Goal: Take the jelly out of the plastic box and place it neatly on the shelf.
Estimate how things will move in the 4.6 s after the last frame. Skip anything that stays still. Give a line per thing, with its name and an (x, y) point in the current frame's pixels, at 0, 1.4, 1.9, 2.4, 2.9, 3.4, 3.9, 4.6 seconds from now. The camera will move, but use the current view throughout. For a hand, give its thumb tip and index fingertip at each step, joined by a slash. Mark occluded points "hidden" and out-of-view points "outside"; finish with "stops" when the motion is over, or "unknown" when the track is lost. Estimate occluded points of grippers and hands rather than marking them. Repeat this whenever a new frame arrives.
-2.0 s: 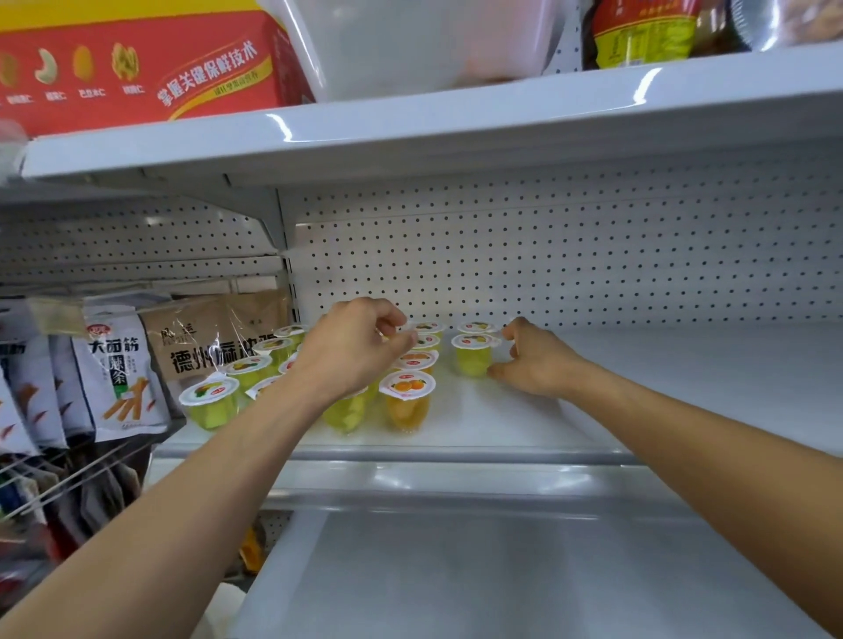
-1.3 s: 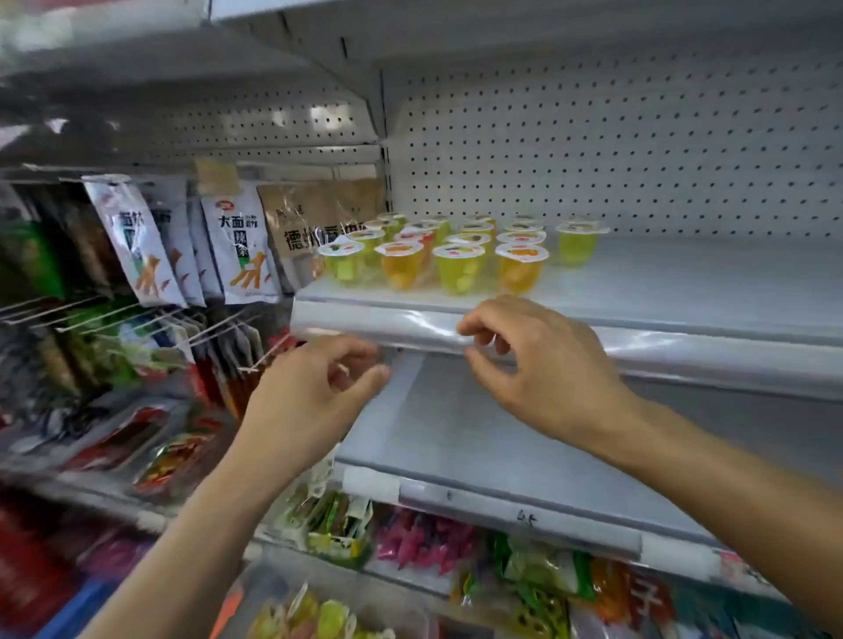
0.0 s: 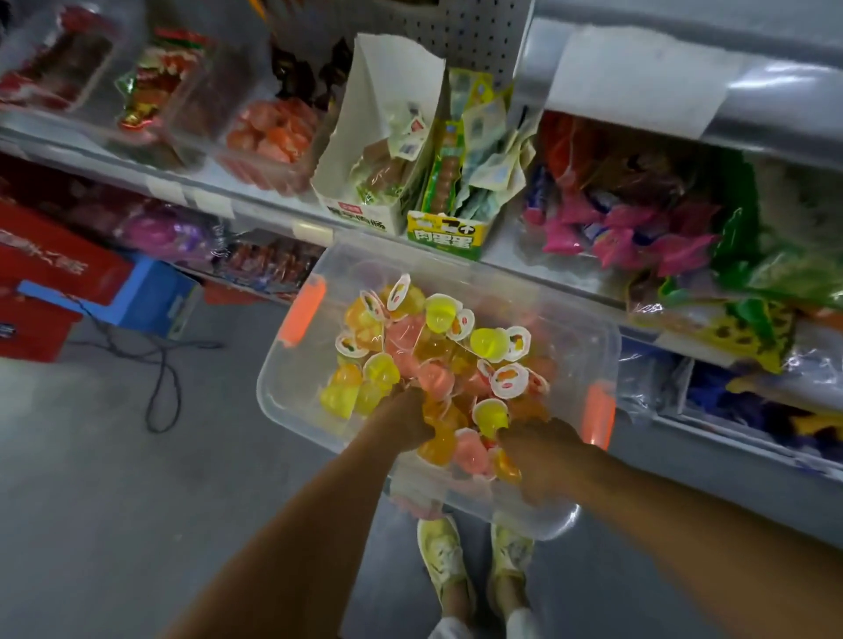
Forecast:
orange jelly cup: (507, 462) (537, 387) hidden hidden hidden hidden hidden hidden
orange jelly cup: hidden (426, 385) (498, 231) hidden hidden hidden hidden hidden
left hand: (428, 431)/(424, 395) (450, 409)/(428, 368) (577, 311)/(525, 209) unknown
right hand: (520, 480)/(504, 442) (508, 426)/(514, 374) (772, 329)/outside unknown

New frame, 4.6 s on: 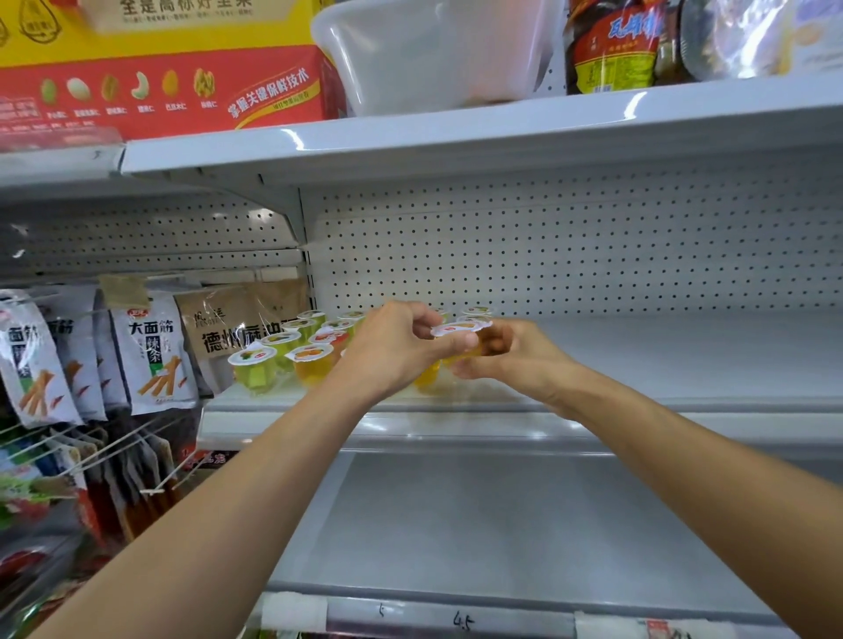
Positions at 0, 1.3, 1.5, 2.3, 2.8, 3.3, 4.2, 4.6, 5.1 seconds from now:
orange jelly cup: (456, 343) (477, 364) stops
green jelly cup: hidden hidden hidden outside outside outside (208, 628) (327, 516) (564, 374)
green jelly cup: hidden hidden hidden hidden hidden outside (141, 635) (249, 521) (464, 384)
left hand: (479, 337)/(444, 321) (329, 485)/(325, 455) (251, 619)/(252, 588) outside outside outside outside/(173, 615) (290, 527)/(283, 485) (503, 374)/(468, 343)
right hand: (455, 374)/(449, 346) (423, 475)/(433, 429) (314, 634)/(323, 585) outside outside outside outside/(213, 625) (315, 548)/(327, 515) (552, 386)/(548, 372)

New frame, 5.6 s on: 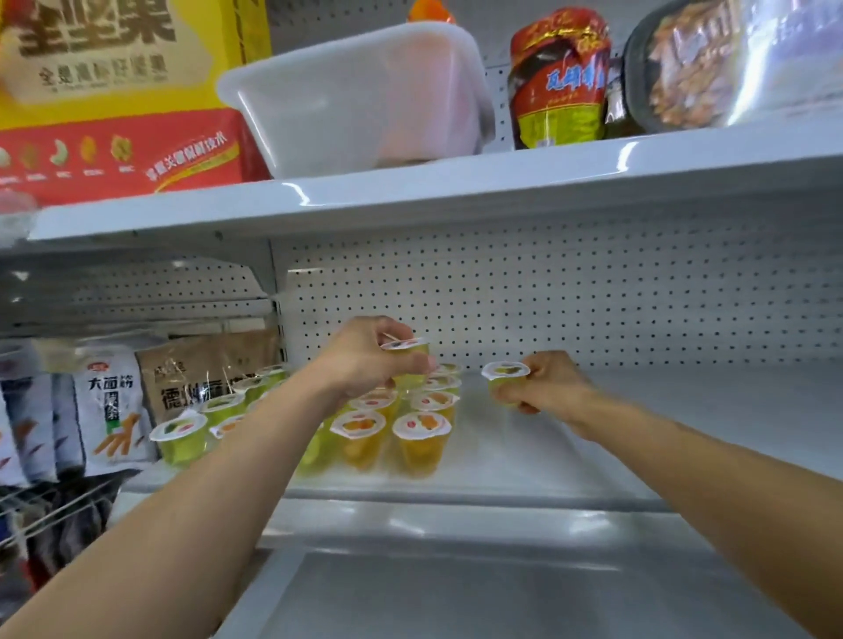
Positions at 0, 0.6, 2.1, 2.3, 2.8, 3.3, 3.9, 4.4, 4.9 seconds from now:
green jelly cup: (407, 361) (424, 339) (495, 392) stops
left hand: (438, 364)/(417, 338) (449, 338)/(429, 316) (451, 360)/(441, 349) (452, 364)/(441, 353) (457, 390)/(441, 349) outside/(292, 569) outside outside outside
right hand: (497, 400)/(510, 394) (489, 394)/(500, 387) (489, 420)/(488, 398) (488, 421)/(487, 400) (538, 412)/(534, 368) (416, 614)/(401, 550) outside outside outside

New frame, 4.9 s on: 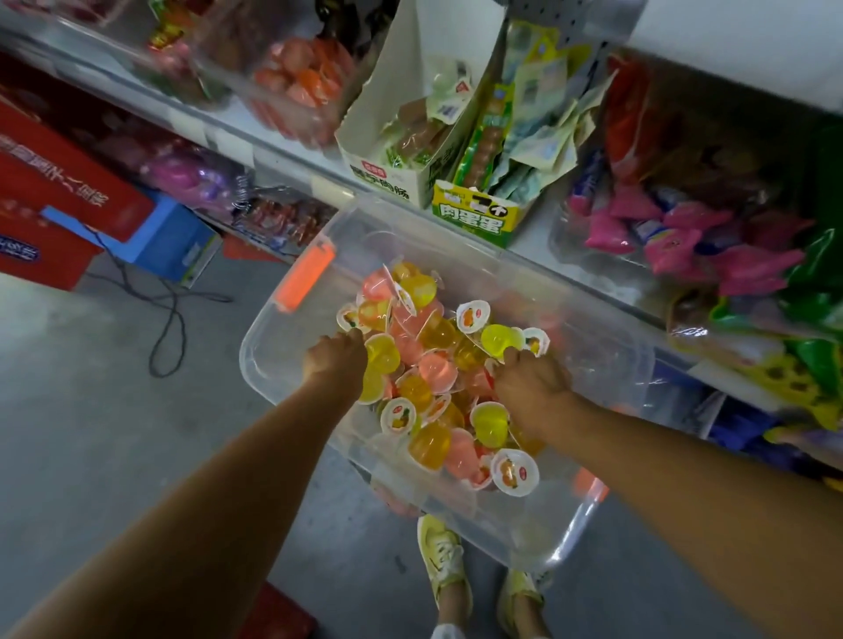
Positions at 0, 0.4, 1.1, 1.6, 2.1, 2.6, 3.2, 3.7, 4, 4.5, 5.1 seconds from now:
left hand: (345, 370)/(345, 333) (383, 375)/(340, 358) unknown
right hand: (519, 393)/(507, 374) (486, 392)/(516, 365) unknown

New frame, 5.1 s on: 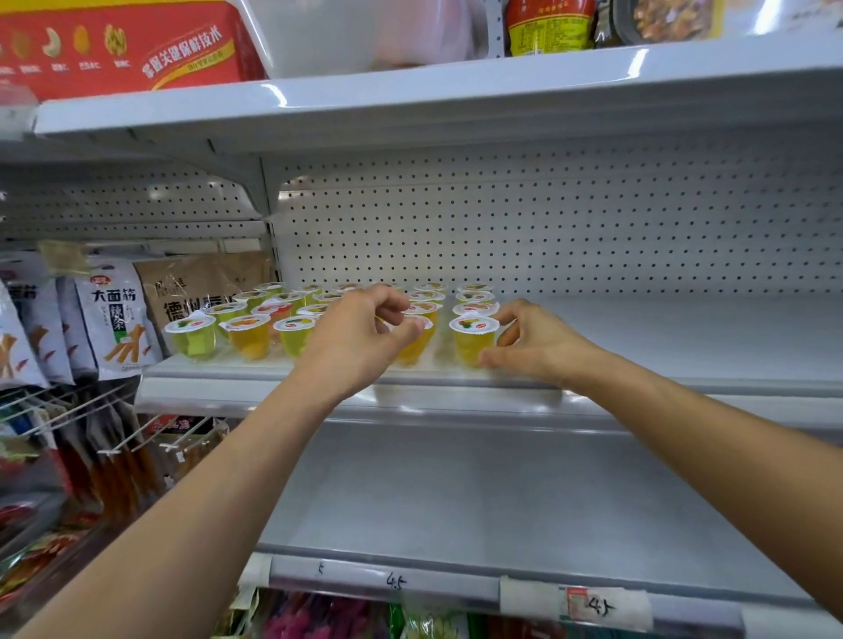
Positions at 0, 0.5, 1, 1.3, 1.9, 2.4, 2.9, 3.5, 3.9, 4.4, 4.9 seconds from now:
green jelly cup: hidden hidden hidden hidden hidden hidden outside (378, 544) (473, 420) (534, 321) (534, 283)
green jelly cup: hidden hidden hidden hidden hidden outside outside (296, 565) (384, 411) (415, 303) (459, 259)
left hand: (425, 318)/(413, 305) (347, 452)/(329, 395) outside outside outside outside outside (320, 568)/(300, 529) (414, 414)/(392, 376) (442, 313)/(421, 287) (483, 265)/(459, 245)
right hand: (474, 358)/(490, 325) (417, 412)/(408, 371) outside outside outside outside outside (365, 580)/(366, 529) (456, 440)/(457, 408) (514, 332)/(528, 311) (520, 300)/(533, 288)

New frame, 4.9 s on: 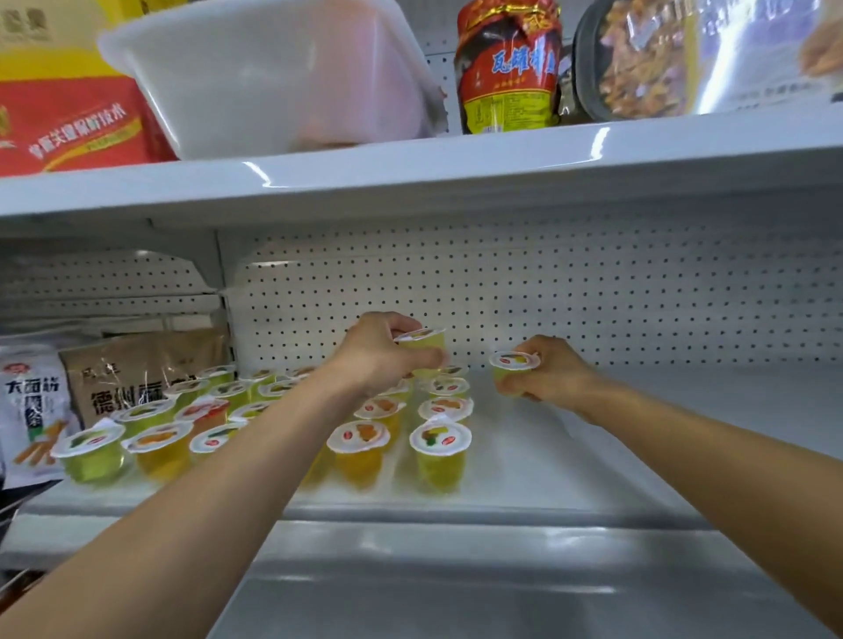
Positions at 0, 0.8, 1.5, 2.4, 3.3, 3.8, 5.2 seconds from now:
green jelly cup: (421, 352) (446, 346) (507, 346) (510, 395) (504, 409) (504, 409) hidden
left hand: (451, 359)/(424, 331) (471, 350)/(444, 326) (535, 345)/(497, 333) (461, 364)/(443, 353) (352, 548)/(350, 469) outside outside
right hand: (499, 393)/(513, 377) (495, 395)/(503, 373) (499, 378)/(498, 364) (500, 426)/(503, 405) (528, 519)/(516, 453) outside outside

